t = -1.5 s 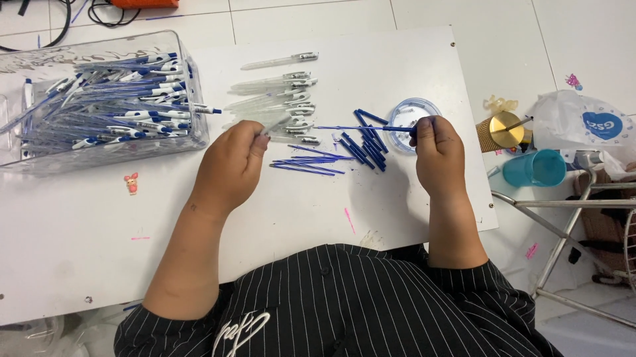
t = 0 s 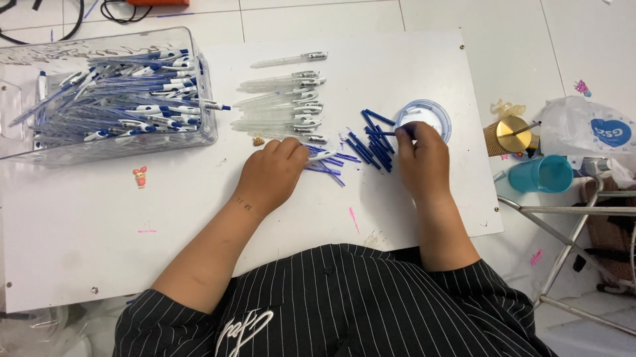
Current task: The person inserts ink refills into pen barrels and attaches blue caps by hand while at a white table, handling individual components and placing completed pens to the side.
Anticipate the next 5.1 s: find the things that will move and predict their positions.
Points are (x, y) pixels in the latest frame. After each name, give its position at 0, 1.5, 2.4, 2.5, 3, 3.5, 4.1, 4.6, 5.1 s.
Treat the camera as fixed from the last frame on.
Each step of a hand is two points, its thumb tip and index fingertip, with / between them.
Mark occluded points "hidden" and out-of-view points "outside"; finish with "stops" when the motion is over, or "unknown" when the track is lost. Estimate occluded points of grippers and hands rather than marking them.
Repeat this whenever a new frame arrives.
clear pen barrel with white clip: (310, 156) (313, 164) (324, 200) (325, 201) (299, 199) stops
clear pen barrel with white clip: hidden hidden hidden hidden hidden (152, 107) (292, 159) (300, 159) (277, 158)
left hand: (301, 162)/(298, 160) (311, 158)/(313, 165) (305, 202)/(316, 199) (309, 202)/(317, 198) (253, 166)/(254, 152) (146, 112)/(152, 108) (302, 162)/(304, 143) (294, 164)/(299, 152) (273, 164)/(278, 152)
right hand: (405, 129)/(401, 130) (347, 181)/(345, 170) (414, 135)/(408, 143) (416, 138)/(414, 139) (422, 126)/(430, 130) (374, 104)/(381, 104) (328, 146)/(321, 141) (333, 144)/(328, 154) (392, 122)/(385, 132)

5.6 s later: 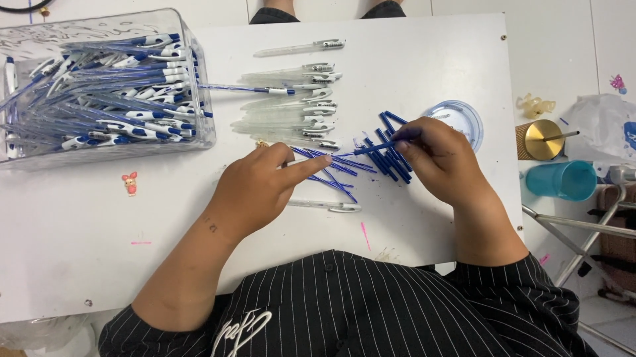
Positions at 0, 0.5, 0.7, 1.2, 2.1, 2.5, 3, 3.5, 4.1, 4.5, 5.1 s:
clear pen barrel with white clip: hidden hidden hidden (284, 165) (305, 168) (336, 191) (318, 191) stops
clear pen barrel with white clip: (250, 89) (250, 89) (250, 89) (250, 89) (250, 89) (250, 89) (256, 88) (319, 157) (329, 166) (311, 151) (327, 166)
thin blue ink refill: (343, 155) (338, 152) (345, 168) hidden hidden hidden hidden hidden hidden hidden hidden
left hand: (292, 173)/(325, 159) (282, 172)/(315, 162) (298, 180)/(322, 173) (298, 172)/(302, 157) (306, 176)/(321, 169) (326, 202)/(337, 202) (217, 99)/(231, 102) (288, 167)/(308, 152) (295, 169)/(318, 158) (280, 158)/(301, 150) (293, 163)/(314, 156)
right hand: (403, 138)/(395, 134) (408, 154)/(409, 138) (367, 174)/(358, 156) (359, 175)/(356, 154) (399, 130)/(382, 132) (442, 103)/(444, 107) (443, 115)/(453, 101) (380, 157)/(373, 138) (370, 163)/(361, 170) (431, 135)/(421, 140) (374, 172)/(360, 160)

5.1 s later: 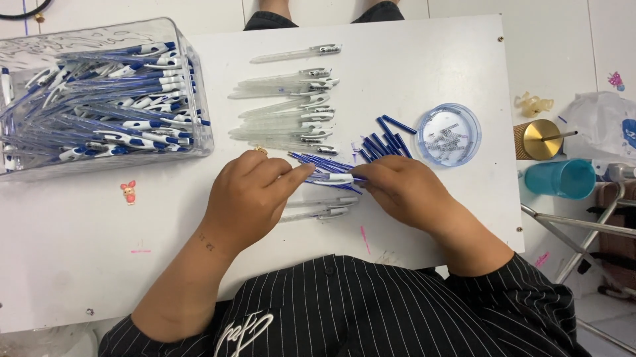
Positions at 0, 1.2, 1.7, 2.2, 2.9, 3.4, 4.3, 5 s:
clear pen barrel with white clip: (320, 178) (322, 187) (323, 191) (317, 197) (292, 218) stops
left hand: (285, 176)/(307, 169) (314, 189)/(327, 188) (327, 193)/(328, 197) (332, 191)/(338, 211) (285, 219)/(289, 214) (139, 117)/(147, 93) (169, 110)/(171, 102) (315, 178)/(322, 173)
right hand: (368, 183)/(354, 171) (351, 173)/(328, 194) (349, 179)/(332, 198) (340, 192)/(338, 216) (377, 147)/(377, 131) (471, 109)/(464, 102) (420, 126)/(419, 117) (359, 182)/(351, 176)

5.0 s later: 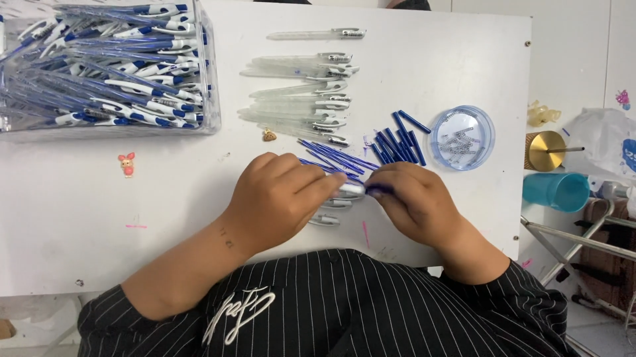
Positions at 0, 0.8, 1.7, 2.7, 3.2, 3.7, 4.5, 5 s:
clear pen barrel with white clip: (333, 188) (307, 153) (323, 167) (299, 189) (310, 201) hidden hidden hidden
left hand: (332, 182)/(341, 178) (295, 152)/(304, 151) (326, 159)/(332, 158) (284, 192)/(295, 185) (315, 211)/(318, 203) (185, 70)/(176, 68) (339, 200)/(353, 194) (343, 208)/(353, 202)
right hand: (376, 188)/(369, 182) (425, 154)/(422, 150) (360, 188)/(352, 169) (333, 185)/(318, 180) (423, 123)/(417, 113) (467, 135)/(466, 128) (372, 197)/(364, 197) (367, 198)/(364, 200)

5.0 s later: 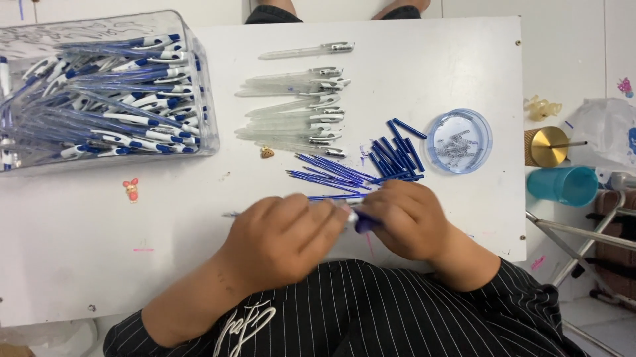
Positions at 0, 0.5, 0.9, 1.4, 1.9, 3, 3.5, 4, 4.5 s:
clear pen barrel with white clip: (298, 214) (300, 223) (296, 196) (258, 168) (266, 169) (282, 177) (316, 199) hidden hidden
left hand: (334, 219)/(343, 213) (345, 228)/(355, 218) (325, 189)/(332, 185) (277, 155)/(295, 160) (280, 160)/(301, 167) (307, 180)/(313, 177) (308, 210)/(323, 223) (267, 156)/(270, 182) (71, 81)/(92, 78)
right hand: (359, 206)/(356, 209) (371, 236)/(372, 214) (363, 191)/(360, 196) (414, 147)/(409, 157) (417, 144)/(421, 130) (375, 174)/(366, 163) (455, 125)/(468, 119) (469, 108)/(475, 110) (439, 121)/(438, 122)

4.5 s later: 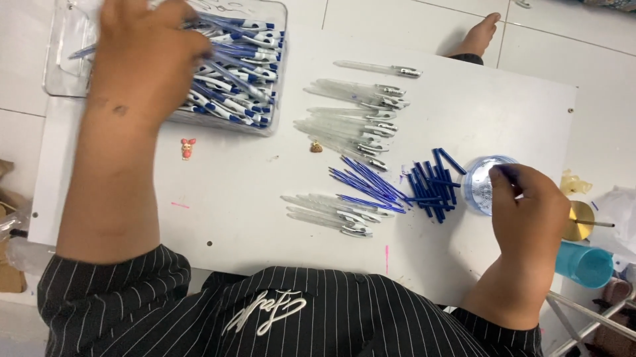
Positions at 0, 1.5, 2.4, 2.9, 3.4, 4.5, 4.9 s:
clear pen barrel with white clip: (214, 64) (334, 150) (378, 187) (364, 209) (372, 203) (348, 201) hidden
blue and white pen: hidden hidden hidden hidden hidden (214, 37) (387, 212)
thin blue ink refill: hidden (434, 170) (401, 176) stops
dark blue plastic tube: hidden (484, 184) (473, 187) (467, 188) stops
left hand: (189, 53)/(205, 55) (289, 144)/(306, 142) (352, 172)/(355, 175) (370, 201)/(380, 211) (360, 191)/(368, 193) (171, 33)/(160, 52) (352, 195)/(366, 196)
right hand: (499, 175)/(497, 175) (518, 185)/(503, 193) (470, 184)/(480, 172) (414, 196)/(391, 204) (497, 168)/(505, 162) (526, 177)/(530, 173) (430, 217)/(427, 210)

